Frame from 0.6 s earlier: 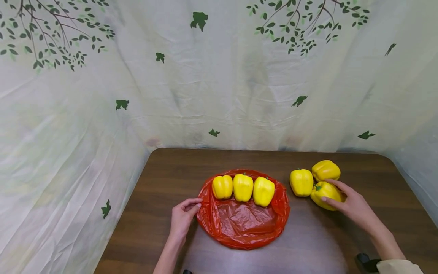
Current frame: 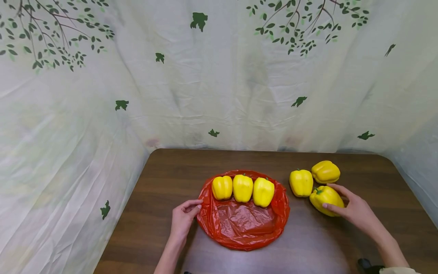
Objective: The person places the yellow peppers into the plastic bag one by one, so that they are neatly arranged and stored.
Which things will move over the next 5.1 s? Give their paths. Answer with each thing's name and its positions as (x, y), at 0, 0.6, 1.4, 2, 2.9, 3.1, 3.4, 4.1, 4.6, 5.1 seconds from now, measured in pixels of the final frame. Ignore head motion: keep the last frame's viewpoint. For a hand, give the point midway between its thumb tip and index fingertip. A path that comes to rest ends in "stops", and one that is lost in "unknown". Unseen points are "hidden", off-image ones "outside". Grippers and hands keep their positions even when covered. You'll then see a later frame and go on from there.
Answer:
yellow bell pepper: (326, 201) (321, 210) (302, 206) (287, 201) (269, 200) (264, 202) (257, 204) (237, 211) (229, 215) (223, 217)
right hand: (319, 194) (317, 201) (302, 198) (287, 194) (270, 195) (265, 197) (257, 199) (238, 208) (228, 209) (223, 209)

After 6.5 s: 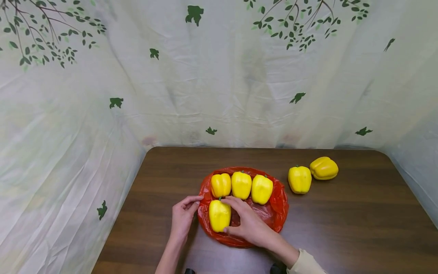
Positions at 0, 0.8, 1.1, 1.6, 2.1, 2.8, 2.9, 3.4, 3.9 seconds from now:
right hand: (215, 215) (257, 200) (273, 193) (294, 179) (295, 174) (294, 172) (294, 173) (295, 173) (295, 177)

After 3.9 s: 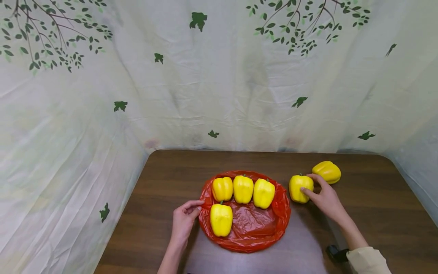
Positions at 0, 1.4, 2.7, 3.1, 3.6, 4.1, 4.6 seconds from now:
yellow bell pepper: (301, 189) (287, 195) (247, 217) (244, 219) stops
right hand: (297, 181) (283, 189) (242, 211) (238, 212) stops

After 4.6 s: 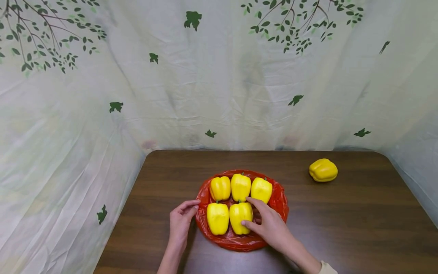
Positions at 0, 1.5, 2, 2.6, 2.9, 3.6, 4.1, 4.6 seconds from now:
yellow bell pepper: (323, 170) (323, 170) (323, 170) (323, 170) (323, 170) (322, 169) (319, 173) (318, 181)
right hand: (237, 210) (299, 199) (320, 188) (328, 170) (326, 165) (317, 164) (313, 169) (311, 176)

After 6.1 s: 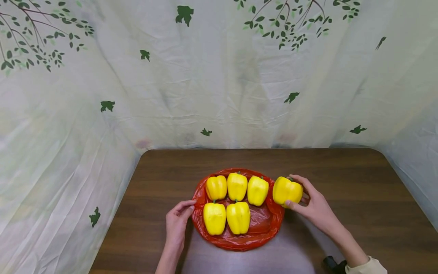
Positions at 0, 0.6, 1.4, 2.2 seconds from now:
yellow bell pepper: (287, 192) (274, 202) (263, 214) (262, 215)
right hand: (280, 188) (265, 201) (253, 212) (254, 214)

